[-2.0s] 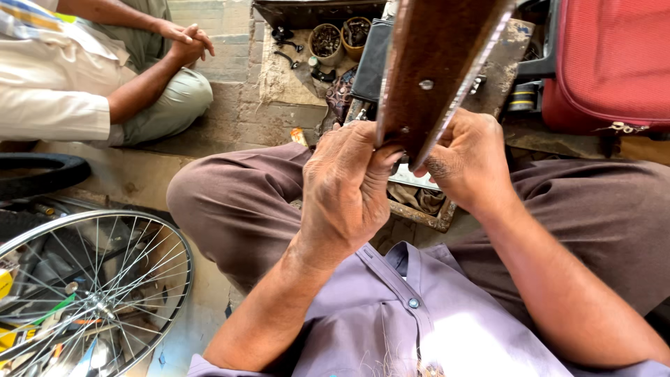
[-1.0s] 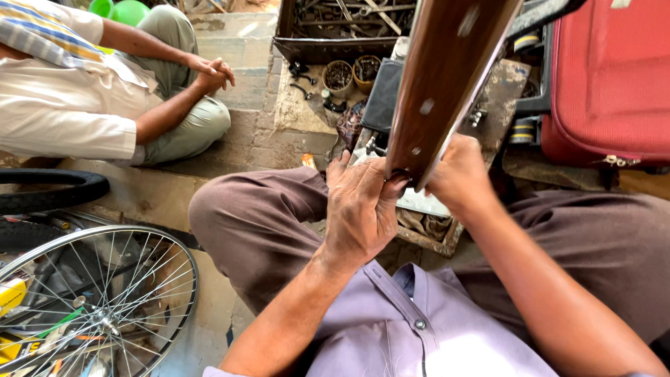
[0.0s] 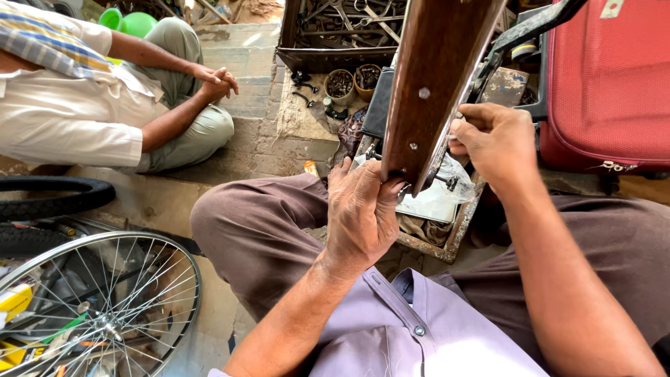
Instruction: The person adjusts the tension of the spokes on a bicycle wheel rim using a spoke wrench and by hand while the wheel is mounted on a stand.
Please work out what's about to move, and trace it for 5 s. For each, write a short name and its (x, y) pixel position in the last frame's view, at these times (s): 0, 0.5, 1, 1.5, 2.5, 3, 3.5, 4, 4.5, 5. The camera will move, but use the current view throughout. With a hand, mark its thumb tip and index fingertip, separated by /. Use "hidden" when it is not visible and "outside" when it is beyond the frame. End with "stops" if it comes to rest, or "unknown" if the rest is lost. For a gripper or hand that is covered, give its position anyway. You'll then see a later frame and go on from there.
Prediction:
bicycle wheel with rusty rim bed: (434, 79) (434, 80) (446, 76) (453, 76) (452, 80) (441, 94) (435, 102) (450, 75) (462, 71) (472, 83)
round metal spoke wrench: (457, 117) hidden hidden hidden hidden (471, 115) (469, 124) hidden hidden hidden
left hand: (399, 178)/(399, 170) (402, 172)/(400, 168) (403, 157)/(408, 134) (407, 152)/(408, 141) (409, 145)/(409, 138) (399, 177)/(397, 158) (410, 146)/(394, 138) (398, 170)/(392, 160) (415, 141)/(419, 119) (412, 175)/(406, 161)
right hand: (453, 119)/(457, 107) (424, 150)/(429, 140) (433, 148)/(432, 150) (419, 178)/(418, 171) (420, 172)/(415, 144) (468, 87)/(467, 81) (463, 98)/(462, 97) (431, 152)/(434, 130) (436, 138)/(430, 126) (424, 166)/(428, 155)

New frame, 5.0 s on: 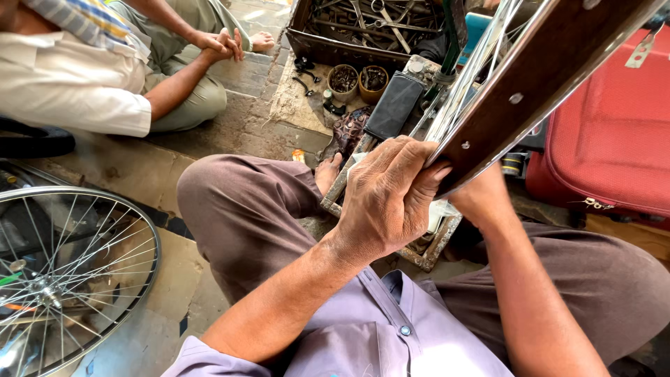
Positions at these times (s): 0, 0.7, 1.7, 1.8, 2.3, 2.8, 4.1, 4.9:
bicycle wheel with rusty rim bed: (523, 84) (512, 92) (482, 98) (483, 100) (487, 100) (494, 80) (501, 87) (499, 87)
left hand: (445, 163)/(438, 150) (435, 170)/(436, 154) (419, 170)/(419, 159) (432, 159)/(424, 146) (444, 145)/(438, 127) (428, 156)/(422, 152) (385, 193)/(395, 171) (379, 184)/(392, 163)
right hand: (426, 170)/(430, 160) (430, 172)/(438, 158) (483, 113)/(477, 111) (481, 115)/(476, 112) (460, 127)/(457, 123) (426, 151)/(431, 140) (480, 123)/(486, 120) (478, 130)/(482, 129)

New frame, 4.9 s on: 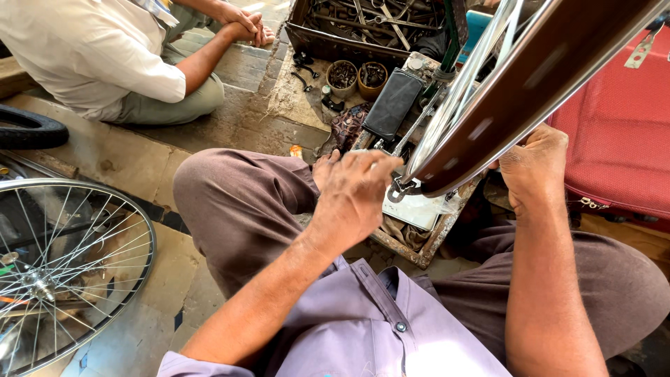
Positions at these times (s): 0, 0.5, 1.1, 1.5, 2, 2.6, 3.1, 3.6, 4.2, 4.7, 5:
bicycle wheel with rusty rim bed: (508, 89) (504, 92) (501, 95) (452, 108) (441, 108) (438, 106) (439, 107) (437, 108) (435, 108) stops
left hand: (382, 180)/(396, 160) (415, 124)/(434, 98) (496, 35)/(479, 51) (398, 128)/(387, 125) (385, 169)/(392, 154) (405, 185)/(406, 167) (409, 182)/(410, 167) (409, 185)/(411, 167) (408, 184)/(409, 170) stops
right hand: (483, 131)/(486, 131) (482, 131)/(483, 130) (485, 126)/(487, 122) (464, 151)/(468, 140) (452, 183)/(457, 177) (444, 180)/(456, 173) (444, 182)/(459, 173) (452, 172)/(467, 169) (443, 182)/(461, 174) (453, 176)/(465, 170) (453, 169)/(467, 166)

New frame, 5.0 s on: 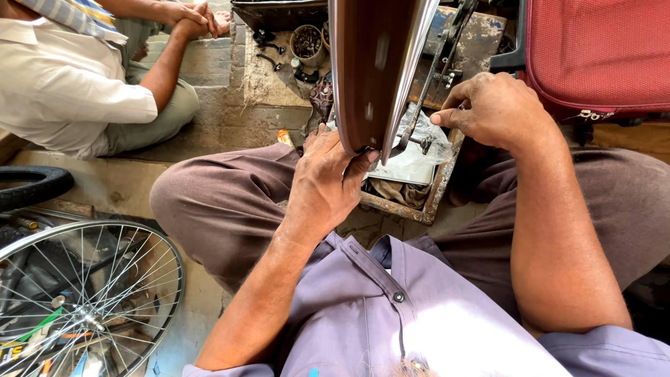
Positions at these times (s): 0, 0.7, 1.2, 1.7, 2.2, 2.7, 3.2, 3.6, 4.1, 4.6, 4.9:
bicycle wheel with rusty rim bed: (377, 68) (370, 72) (371, 57) (387, 58) (376, 59) (370, 69) (364, 71) (382, 75) (385, 78) (407, 81) (430, 78)
round metal spoke wrench: hidden (431, 87) (394, 106) (401, 111) (408, 117) (416, 123) (398, 123) hidden hidden hidden hidden
left hand: (373, 154)/(369, 142) (357, 102)/(338, 94) (380, 116)/(373, 110) (388, 135)/(385, 118) (386, 119)/(386, 93) (364, 86)/(374, 70) (377, 132)/(378, 121) (388, 134)/(381, 104) (393, 131)/(402, 101) (387, 122)/(387, 117) (398, 121)/(389, 110)
right hand: (433, 122)/(451, 112) (436, 91)/(435, 67) (390, 116)/(384, 102) (397, 127)/(391, 110) (402, 118)/(392, 104) (419, 118)/(416, 101) (395, 121)/(389, 108) (400, 120)/(393, 113) (415, 72)/(421, 54) (424, 69)/(427, 71) (432, 62)/(438, 55)

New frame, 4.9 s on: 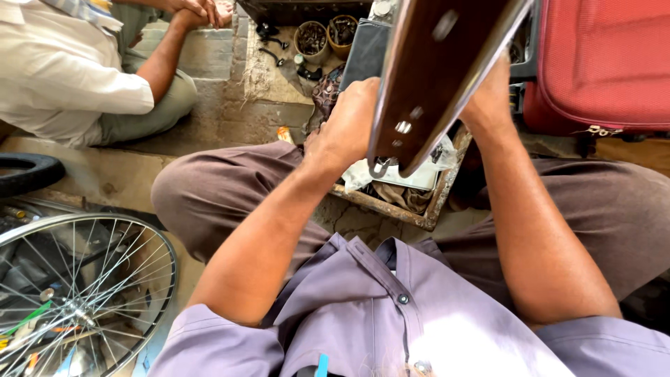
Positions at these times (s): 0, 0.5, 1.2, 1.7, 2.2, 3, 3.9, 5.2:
bicycle wheel with rusty rim bed: (438, 73) (462, 71) (460, 75) (394, 67) (364, 60) (359, 62) (389, 73) (387, 55)
left hand: (403, 117)/(394, 104) (398, 130)/(416, 123) (388, 133)/(405, 122) (387, 124)/(389, 124) (338, 70)/(350, 57) (398, 123)/(400, 91) (379, 121)/(412, 129) (351, 88)/(347, 97)
right hand: (440, 56)/(446, 50) (451, 67)/(454, 55) (459, 55)/(463, 38) (431, 41)/(432, 37) (432, 36)/(431, 37) (447, 37)/(437, 40) (475, 31)/(457, 41) (435, 135)/(448, 124)

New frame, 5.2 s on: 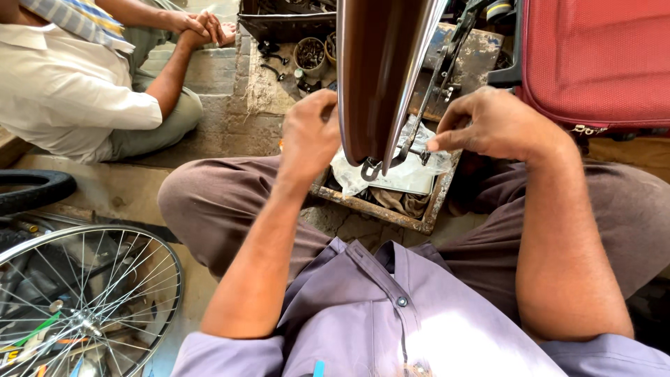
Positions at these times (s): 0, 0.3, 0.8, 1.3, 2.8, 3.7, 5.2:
bicycle wheel with rusty rim bed: (382, 73) (388, 74) (371, 81) (367, 82) (346, 80) (390, 89) (364, 87)
round metal spoke wrench: hidden hidden (454, 109) (452, 87) (408, 108) hidden hidden
left hand: (349, 105)/(345, 113) (343, 130)/(341, 122) (374, 169)/(368, 150) (371, 165)/(363, 151) (404, 130)/(404, 111) (396, 144)/(403, 116) (415, 147)/(389, 144)
right hand: (431, 148)/(443, 136) (432, 145)/(442, 137) (441, 119)/(436, 108) (453, 80)/(450, 66) (416, 104)/(412, 91) (427, 60)/(438, 37) (403, 66)/(418, 36)

